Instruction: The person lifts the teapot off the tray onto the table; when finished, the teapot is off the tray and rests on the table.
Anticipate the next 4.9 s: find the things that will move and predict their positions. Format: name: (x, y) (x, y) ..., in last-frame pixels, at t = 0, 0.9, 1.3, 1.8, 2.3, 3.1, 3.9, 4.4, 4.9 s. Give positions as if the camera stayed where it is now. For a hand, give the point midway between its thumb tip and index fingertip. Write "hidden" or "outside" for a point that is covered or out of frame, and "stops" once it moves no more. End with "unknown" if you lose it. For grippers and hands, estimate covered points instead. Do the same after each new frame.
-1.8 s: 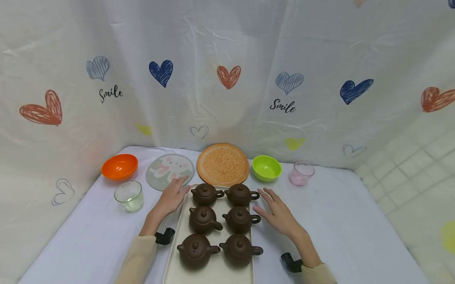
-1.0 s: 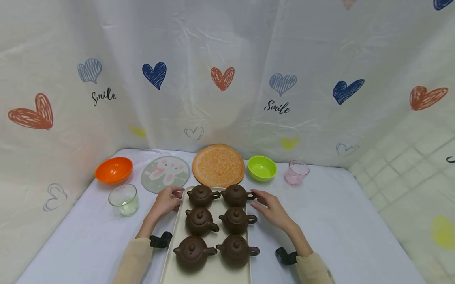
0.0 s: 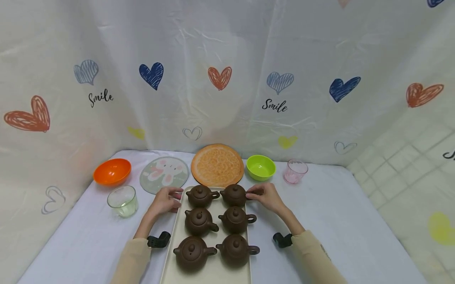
brown clay teapot: (235, 195) (235, 195) (243, 193) (269, 193) (290, 198) (306, 205) stops
right hand: (253, 195) (254, 194) (262, 192) (290, 193) (313, 199) (329, 207) (329, 208) (328, 208) (325, 196)

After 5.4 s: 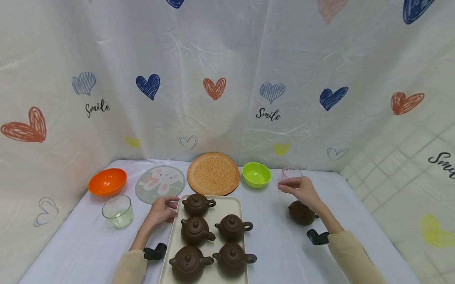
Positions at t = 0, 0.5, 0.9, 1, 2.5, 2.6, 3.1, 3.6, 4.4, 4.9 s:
brown clay teapot: (196, 205) (196, 205) (196, 205) (196, 205) (196, 205) (196, 205) (201, 205) (210, 203) (246, 201) (256, 205)
right hand: (286, 186) (248, 189) (228, 195) (226, 195) (214, 206) (214, 205) (219, 205) (229, 202) (265, 201) (275, 205)

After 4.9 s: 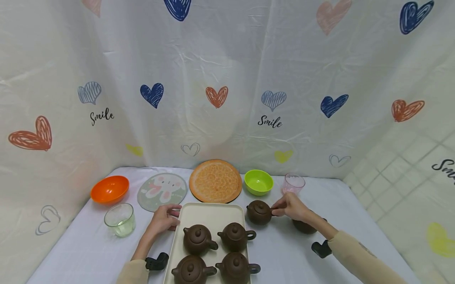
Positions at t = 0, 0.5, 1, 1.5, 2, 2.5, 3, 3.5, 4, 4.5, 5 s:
right hand: (278, 212) (282, 215) (282, 215) (282, 215) (281, 215) (273, 206) (260, 219) (254, 233) stops

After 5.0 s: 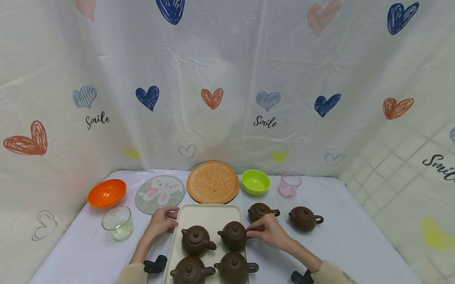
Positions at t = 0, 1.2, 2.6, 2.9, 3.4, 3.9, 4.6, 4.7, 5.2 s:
brown clay teapot: (234, 236) (277, 237) (310, 245) stops
right hand: (252, 234) (298, 235) (332, 245) (333, 245) (333, 246) (332, 247) (327, 235) (323, 231) (280, 226)

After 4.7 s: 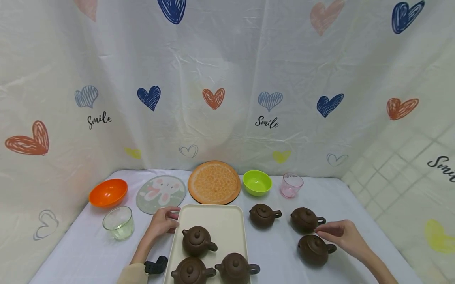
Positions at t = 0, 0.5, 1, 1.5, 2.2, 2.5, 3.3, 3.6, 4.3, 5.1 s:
brown clay teapot: (197, 241) (197, 241) (197, 241) (197, 241) (197, 240) (197, 241) (198, 241) (208, 240) (239, 236) (261, 238)
right hand: (325, 233) (282, 227) (241, 236) (219, 243) (216, 243) (217, 241) (217, 240) (226, 237) (260, 234) (280, 238)

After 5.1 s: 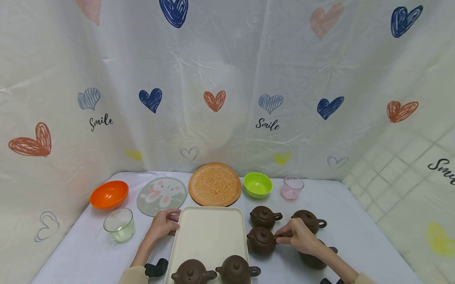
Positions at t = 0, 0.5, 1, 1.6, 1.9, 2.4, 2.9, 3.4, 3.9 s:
right hand: (281, 240) (283, 242) (283, 243) (281, 237) (277, 234) (272, 242) (264, 260) (262, 269) (256, 274)

